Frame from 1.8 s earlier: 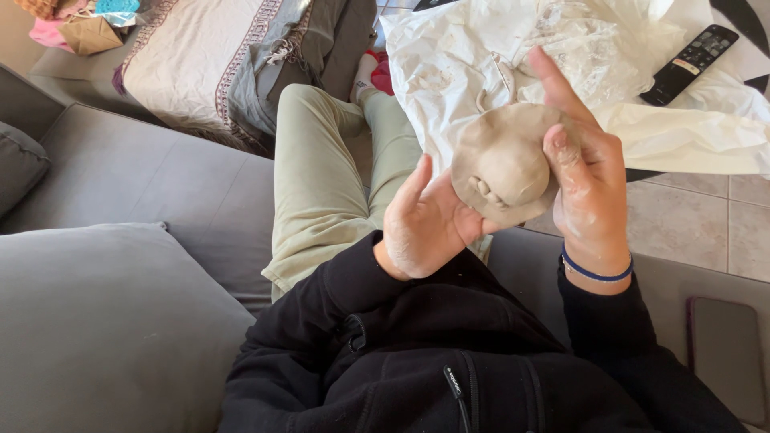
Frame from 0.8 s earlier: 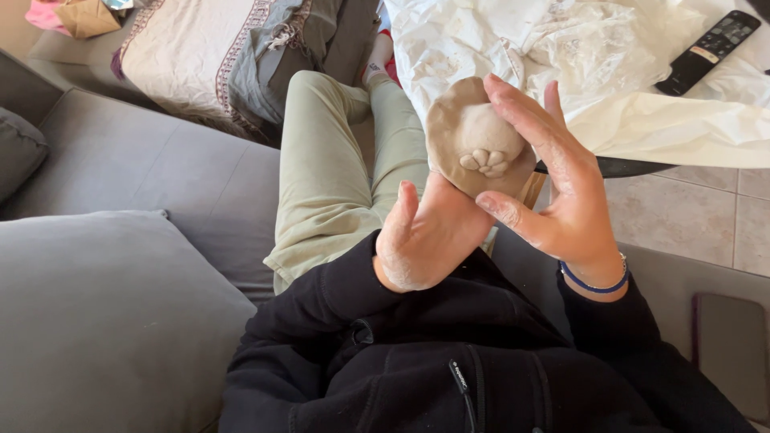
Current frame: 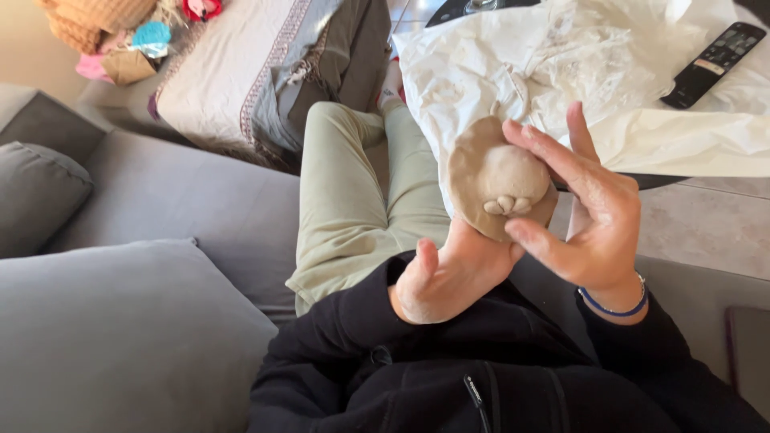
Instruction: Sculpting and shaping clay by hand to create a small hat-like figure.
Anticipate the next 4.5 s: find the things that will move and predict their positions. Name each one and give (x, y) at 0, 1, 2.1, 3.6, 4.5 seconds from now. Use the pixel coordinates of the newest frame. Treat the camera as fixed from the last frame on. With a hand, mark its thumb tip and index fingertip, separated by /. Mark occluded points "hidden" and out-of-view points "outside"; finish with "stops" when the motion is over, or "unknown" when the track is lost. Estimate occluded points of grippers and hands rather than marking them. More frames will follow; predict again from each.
clay hat with flower: (503, 178) (497, 181) (504, 177) (525, 186) (523, 186)
left hand: (417, 246)/(499, 147) (400, 247)/(494, 143) (416, 216)/(502, 162) (439, 224)/(528, 168) (423, 208)/(522, 155)
right hand: (505, 221)/(530, 127) (502, 217)/(523, 131) (503, 251)/(490, 205) (517, 246)/(500, 193) (563, 254)/(509, 184)

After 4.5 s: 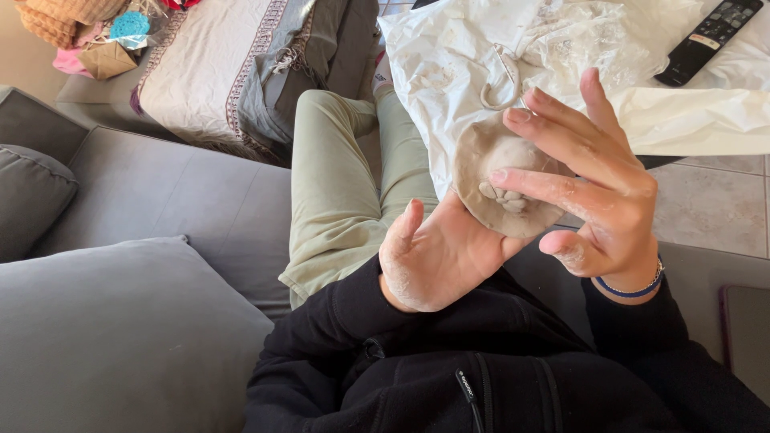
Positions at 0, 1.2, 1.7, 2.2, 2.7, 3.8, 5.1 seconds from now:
clay hat with flower: (513, 172) (505, 166) (512, 167) (516, 173) (495, 173) (461, 151) (457, 146)
left hand: (408, 200)/(512, 140) (393, 194)/(503, 135) (397, 195)/(503, 133) (400, 205)/(504, 132) (390, 224)/(488, 138) (362, 203)/(450, 120) (354, 183)/(452, 113)
right hand: (554, 244)/(498, 171) (602, 281)/(530, 188) (653, 285)/(562, 194) (662, 272)/(570, 184) (555, 268)/(523, 198) (504, 244)/(480, 176) (508, 227)/(487, 180)

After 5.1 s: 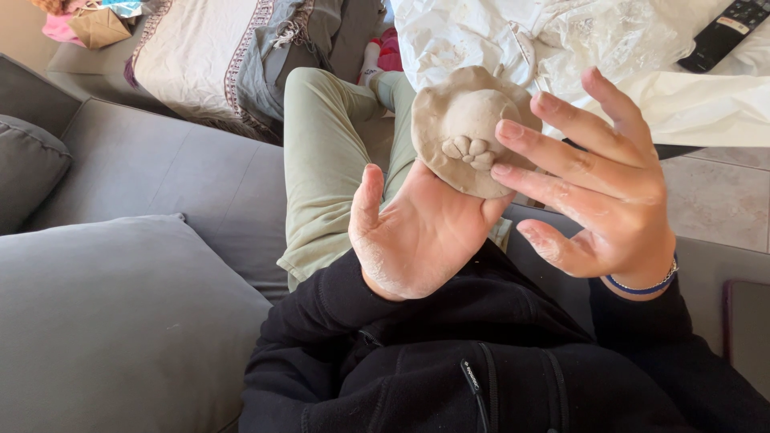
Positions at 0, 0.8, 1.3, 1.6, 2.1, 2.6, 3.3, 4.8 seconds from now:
clay hat with flower: (474, 131) (523, 153) (530, 156) (531, 159) (532, 163) (523, 155) (520, 154) (500, 146)
left hand: (364, 166)/(467, 97) (396, 214)/(514, 116) (400, 219)/(516, 118) (402, 222)/(521, 121) (397, 229)/(515, 128) (397, 224)/(523, 117) (402, 225)/(519, 114) (432, 250)/(492, 107)
right hand: (524, 217)/(503, 168) (596, 228)/(571, 155) (595, 236)/(561, 178) (603, 226)/(574, 164) (628, 206)/(591, 132) (592, 227)/(566, 142) (575, 242)/(540, 176) (521, 217)/(485, 171)

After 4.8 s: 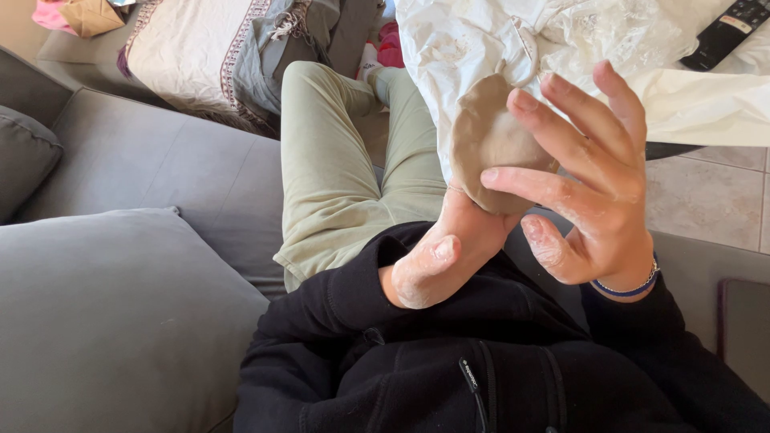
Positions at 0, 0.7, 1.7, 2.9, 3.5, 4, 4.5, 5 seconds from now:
clay hat with flower: (508, 144) (497, 141) (467, 130) (435, 126) (442, 126) (448, 125) (458, 124) (467, 129)
left hand: (438, 249)/(498, 104) (424, 243)/(485, 102) (341, 220)/(434, 96) (340, 237)/(410, 111) (357, 241)/(413, 118) (372, 254)/(426, 105) (383, 248)/(441, 109) (385, 249)/(447, 99)
right hand: (527, 217)/(491, 169) (553, 209)/(517, 154) (542, 224)/(503, 175) (526, 248)/(478, 169) (542, 250)/(487, 172) (556, 257)/(493, 164) (559, 245)/(505, 166) (562, 245)/(514, 173)

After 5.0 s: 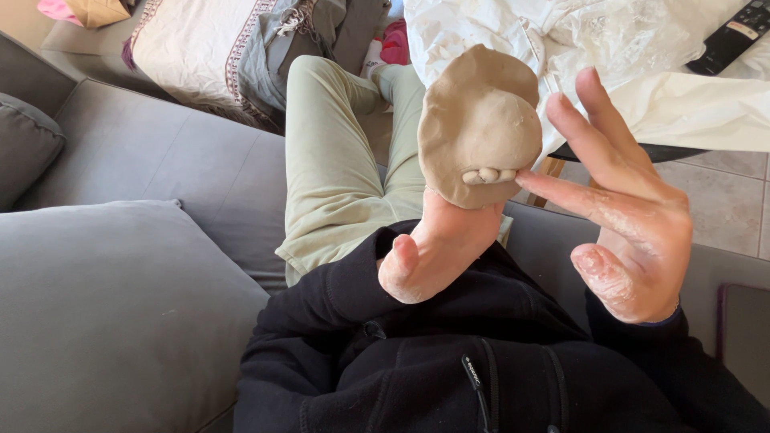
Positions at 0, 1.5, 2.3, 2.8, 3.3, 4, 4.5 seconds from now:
clay hat with flower: (480, 126) (539, 153) (537, 150) (529, 149) (523, 150) (542, 169) (553, 181)
left hand: (395, 245)/(459, 96) (445, 221)/(533, 119) (411, 210)/(524, 116) (404, 200)/(509, 113) (387, 198)/(483, 112) (403, 212)/(513, 133) (409, 223)/(522, 148)
right hand: (576, 246)/(526, 172) (536, 241)/(511, 181) (558, 246)/(530, 179) (561, 242)/(524, 180) (597, 248)/(551, 200) (584, 263)/(551, 213) (620, 242)/(578, 180)

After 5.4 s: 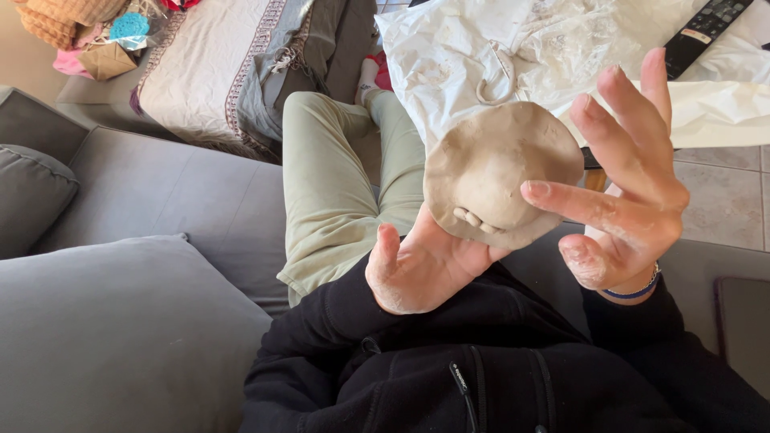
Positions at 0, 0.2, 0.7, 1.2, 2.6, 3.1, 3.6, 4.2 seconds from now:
clay hat with flower: (503, 174) (501, 175) (493, 174) (508, 186) (507, 180) (519, 200) (511, 197) (516, 205)
left hand: (377, 228)/(474, 146) (377, 228)/(474, 146) (378, 225)/(472, 145) (381, 229)/(485, 156) (398, 206)/(492, 142) (420, 240)/(502, 162) (438, 242)/(492, 163) (449, 245)/(511, 156)
right hand: (570, 237)/(531, 185) (568, 231)/(533, 173) (528, 262)/(494, 210) (561, 251)/(518, 196) (518, 214)/(506, 180) (588, 241)/(523, 169) (545, 248)/(514, 175) (541, 231)/(494, 204)

